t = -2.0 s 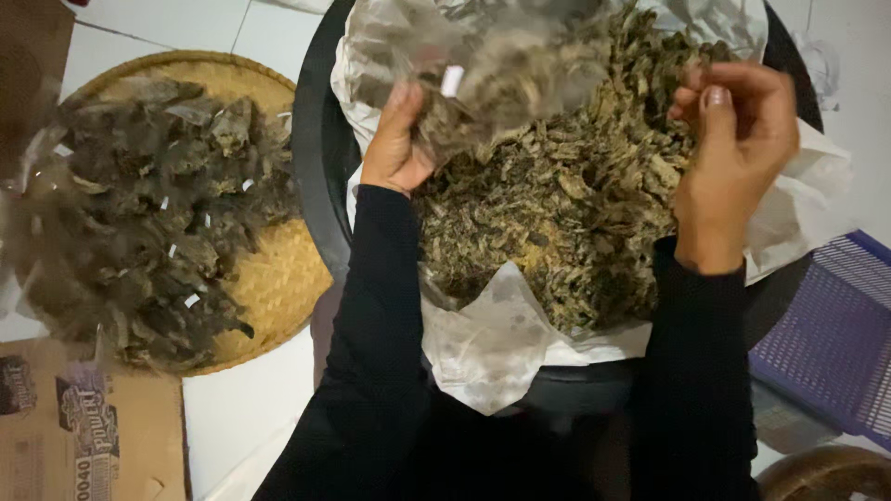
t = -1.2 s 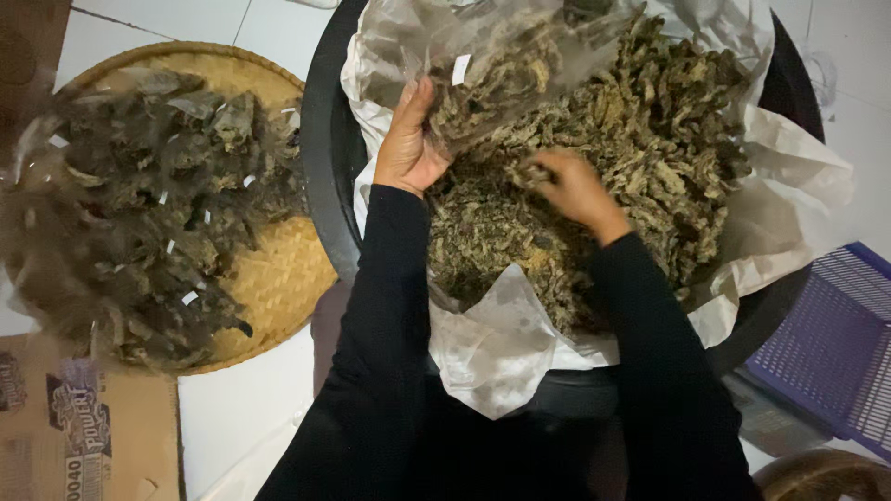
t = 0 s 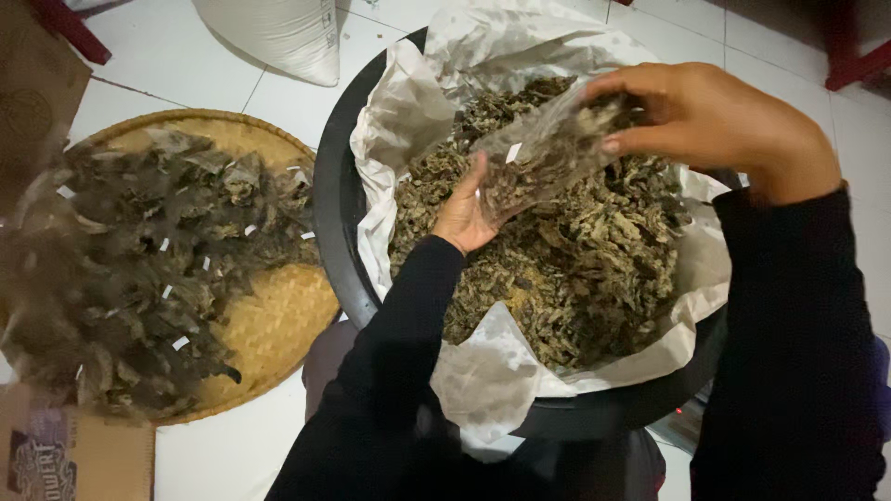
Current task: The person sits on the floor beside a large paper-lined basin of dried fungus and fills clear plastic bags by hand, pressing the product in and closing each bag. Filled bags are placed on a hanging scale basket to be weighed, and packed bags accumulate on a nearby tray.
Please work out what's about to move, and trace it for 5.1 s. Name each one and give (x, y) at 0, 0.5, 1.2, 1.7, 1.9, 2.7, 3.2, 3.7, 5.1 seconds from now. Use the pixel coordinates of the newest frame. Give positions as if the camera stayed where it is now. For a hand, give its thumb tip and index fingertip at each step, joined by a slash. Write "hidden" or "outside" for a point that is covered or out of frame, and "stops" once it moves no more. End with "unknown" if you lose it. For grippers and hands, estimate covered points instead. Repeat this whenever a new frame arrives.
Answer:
clear plastic bag of dried fungus: (540, 156) (531, 160) (534, 179) (539, 170) (538, 177) (581, 200) (573, 271) (565, 270) (541, 287)
left hand: (478, 157)/(511, 155) (488, 164)/(484, 137) (491, 177)/(489, 152) (480, 171)/(475, 148) (490, 178)/(495, 150) (520, 198)/(540, 221) (562, 262)/(584, 298) (548, 287)/(538, 252) (532, 301)/(552, 265)
right hand: (610, 147)/(590, 96) (605, 128)/(595, 111) (604, 181)/(598, 159) (653, 151)/(649, 139) (635, 143)/(634, 141) (618, 170)/(618, 137) (621, 206)/(634, 194) (634, 241)/(633, 224) (579, 268)/(575, 241)

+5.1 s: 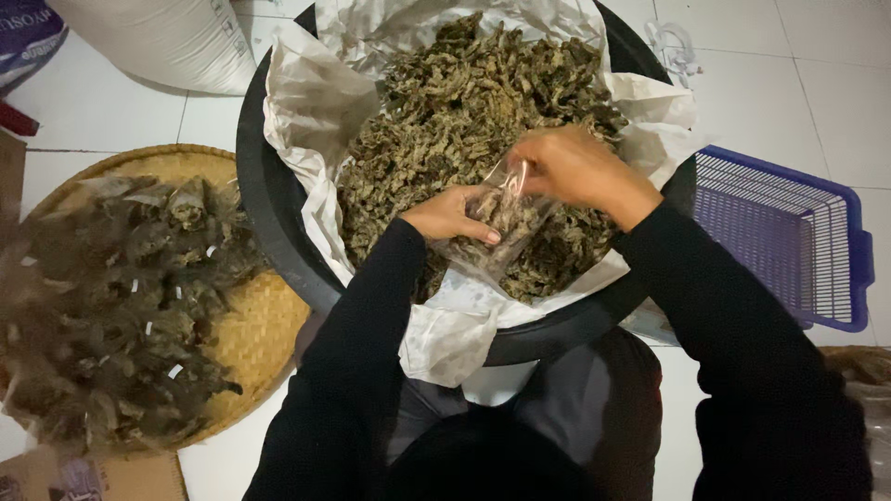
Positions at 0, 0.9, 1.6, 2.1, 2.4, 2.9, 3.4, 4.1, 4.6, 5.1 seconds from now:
clear plastic bag of dried fungus: (497, 223) (617, 238) (742, 265) (745, 284) (745, 284) (745, 284) (742, 283) (785, 302) stops
strip of dried fungus: hidden hidden hidden hidden hidden hidden hidden (708, 281) (559, 231) hidden
left hand: (492, 239)/(506, 200) (536, 266)/(552, 182) (236, 402)/(227, 405) (297, 431)/(278, 437) (302, 436)/(282, 445) (290, 436)/(277, 441) (306, 436)/(286, 444) (270, 442)/(277, 446) (265, 436)/(273, 438) (269, 422)/(278, 425)
right hand: (521, 191)/(511, 166) (690, 248)/(700, 231) (790, 295)/(788, 291) (828, 327)/(830, 318) (852, 336)/(854, 325) (753, 302)/(763, 296) (774, 307)/(778, 305) (732, 305)/(738, 303) (590, 284)/(599, 241) (781, 318)/(784, 309)

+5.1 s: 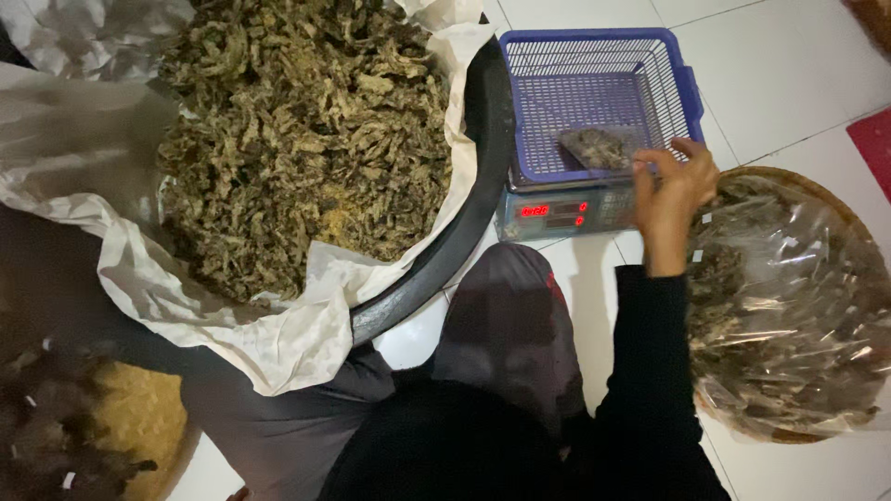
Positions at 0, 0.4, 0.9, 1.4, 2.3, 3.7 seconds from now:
strip of dried fungus: hidden hidden hidden (643, 142) (673, 160) hidden
left hand: (212, 465)/(227, 462) (207, 468)/(222, 465) (207, 474)/(224, 471) (206, 482)/(224, 476) (214, 470)/(224, 464) (144, 371)/(124, 375)
right hand: (635, 167)/(634, 158) (615, 165)/(627, 156) (616, 157)/(624, 149) (665, 154)/(667, 156) (696, 176)/(695, 177) (639, 116)/(643, 115)

